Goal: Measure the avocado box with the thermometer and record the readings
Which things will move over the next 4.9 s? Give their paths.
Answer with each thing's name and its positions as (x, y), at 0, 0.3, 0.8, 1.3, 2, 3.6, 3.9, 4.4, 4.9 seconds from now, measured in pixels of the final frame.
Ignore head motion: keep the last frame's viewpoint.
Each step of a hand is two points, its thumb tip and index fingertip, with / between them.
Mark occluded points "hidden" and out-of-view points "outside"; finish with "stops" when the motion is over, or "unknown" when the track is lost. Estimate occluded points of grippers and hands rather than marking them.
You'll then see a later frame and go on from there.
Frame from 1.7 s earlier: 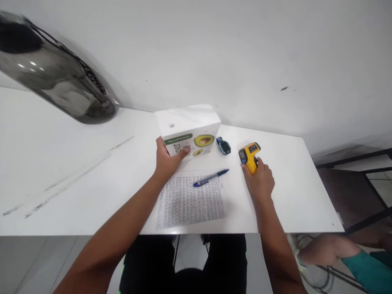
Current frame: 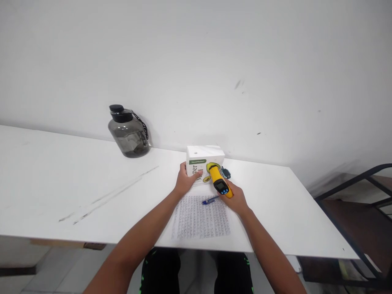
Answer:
yellow infrared thermometer: (219, 181) (218, 180) (218, 179) (225, 176) (237, 171) hidden (245, 170) (247, 171) (255, 169)
right hand: (219, 192)/(220, 180) (218, 192)/(220, 180) (219, 192)/(221, 180) (221, 186)/(226, 176) (231, 179)/(233, 174) unknown

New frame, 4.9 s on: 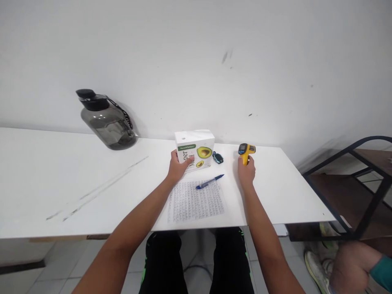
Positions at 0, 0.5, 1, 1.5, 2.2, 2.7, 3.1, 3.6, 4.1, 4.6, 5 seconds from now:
yellow infrared thermometer: (246, 152) (238, 155) (236, 156) (236, 156) (235, 160) stops
blue pen: (209, 181) (209, 181) (209, 181) (209, 181) (209, 181) (223, 185) (235, 190) (234, 188) stops
right hand: (241, 157)/(245, 156) (235, 162)/(241, 157) (233, 163)/(240, 158) (233, 164)/(240, 159) (226, 179)/(217, 173) (224, 182)/(223, 181) (225, 182)/(227, 190) stops

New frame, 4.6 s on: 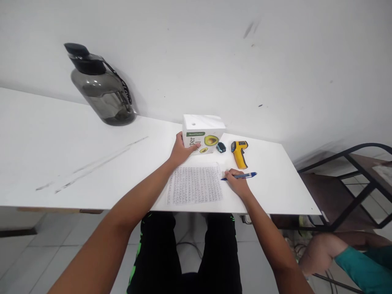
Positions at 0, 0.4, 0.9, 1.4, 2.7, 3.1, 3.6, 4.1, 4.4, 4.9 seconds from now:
blue pen: (239, 176) (239, 177) (239, 177) (240, 177) (230, 173) (214, 165) (212, 166) (213, 165) stops
right hand: (225, 172)/(227, 180) (226, 170)/(228, 179) (226, 170)/(229, 179) (227, 171)/(230, 180) (231, 167)/(230, 160) (227, 168)/(226, 164) (226, 167)/(224, 163) (225, 167)/(224, 161) (233, 157)/(240, 152) (235, 154)/(241, 155)

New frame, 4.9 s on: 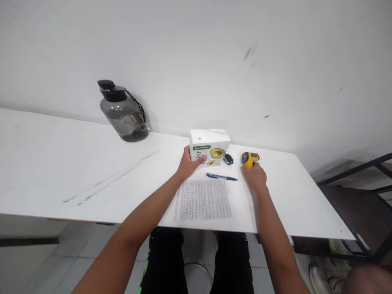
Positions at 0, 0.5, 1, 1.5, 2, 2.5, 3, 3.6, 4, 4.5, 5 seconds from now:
white avocado box: (209, 147) (202, 144) (207, 146) (208, 146) (202, 143) hidden hidden (199, 141) stops
yellow infrared thermometer: (249, 159) (227, 167) (224, 169) (224, 169) (232, 162) (241, 158) stops
right hand: (243, 166)/(250, 166) (223, 176)/(227, 164) (220, 178)/(223, 168) (219, 177)/(223, 169) (223, 172)/(228, 165) (231, 165)/(234, 161) stops

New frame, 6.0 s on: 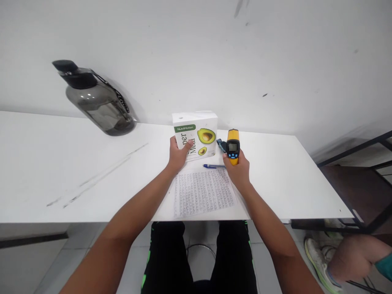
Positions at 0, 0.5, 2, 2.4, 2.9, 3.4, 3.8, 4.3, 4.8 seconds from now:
white avocado box: (195, 135) (196, 135) (197, 135) (197, 135) (198, 136) (198, 135) (205, 135) (206, 140) (206, 140)
yellow infrared thermometer: (233, 146) (232, 146) (232, 146) (232, 146) (240, 143) (244, 146) (244, 151) stops
blue pen: (216, 166) (216, 166) (216, 166) (216, 166) (216, 166) (216, 166) (216, 166) (222, 170) (249, 205)
left hand: (192, 140)/(182, 137) (191, 140)/(182, 138) (193, 142)/(182, 138) (193, 142)/(183, 138) (194, 142)/(183, 138) (194, 143)/(183, 138) (200, 144)/(188, 134) (227, 215)/(222, 196) (228, 227)/(219, 203)
right hand: (225, 155)/(228, 149) (224, 156)/(227, 149) (224, 156)/(227, 149) (224, 156)/(227, 149) (232, 152)/(238, 144) (241, 155)/(248, 149) (229, 167)/(229, 160) (229, 167)/(228, 165) (230, 183)/(223, 183)

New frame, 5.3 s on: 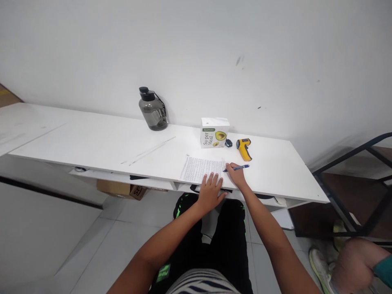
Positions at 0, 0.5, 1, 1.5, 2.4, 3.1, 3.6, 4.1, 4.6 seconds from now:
blue pen: (236, 168) (236, 168) (236, 168) (236, 168) (237, 168) (229, 168) (218, 161) stops
right hand: (227, 164)/(228, 171) (226, 165)/(227, 172) (227, 164)/(228, 171) (227, 164)/(228, 171) (227, 165)/(232, 172) (228, 163)/(228, 158) (227, 163)/(226, 159) stops

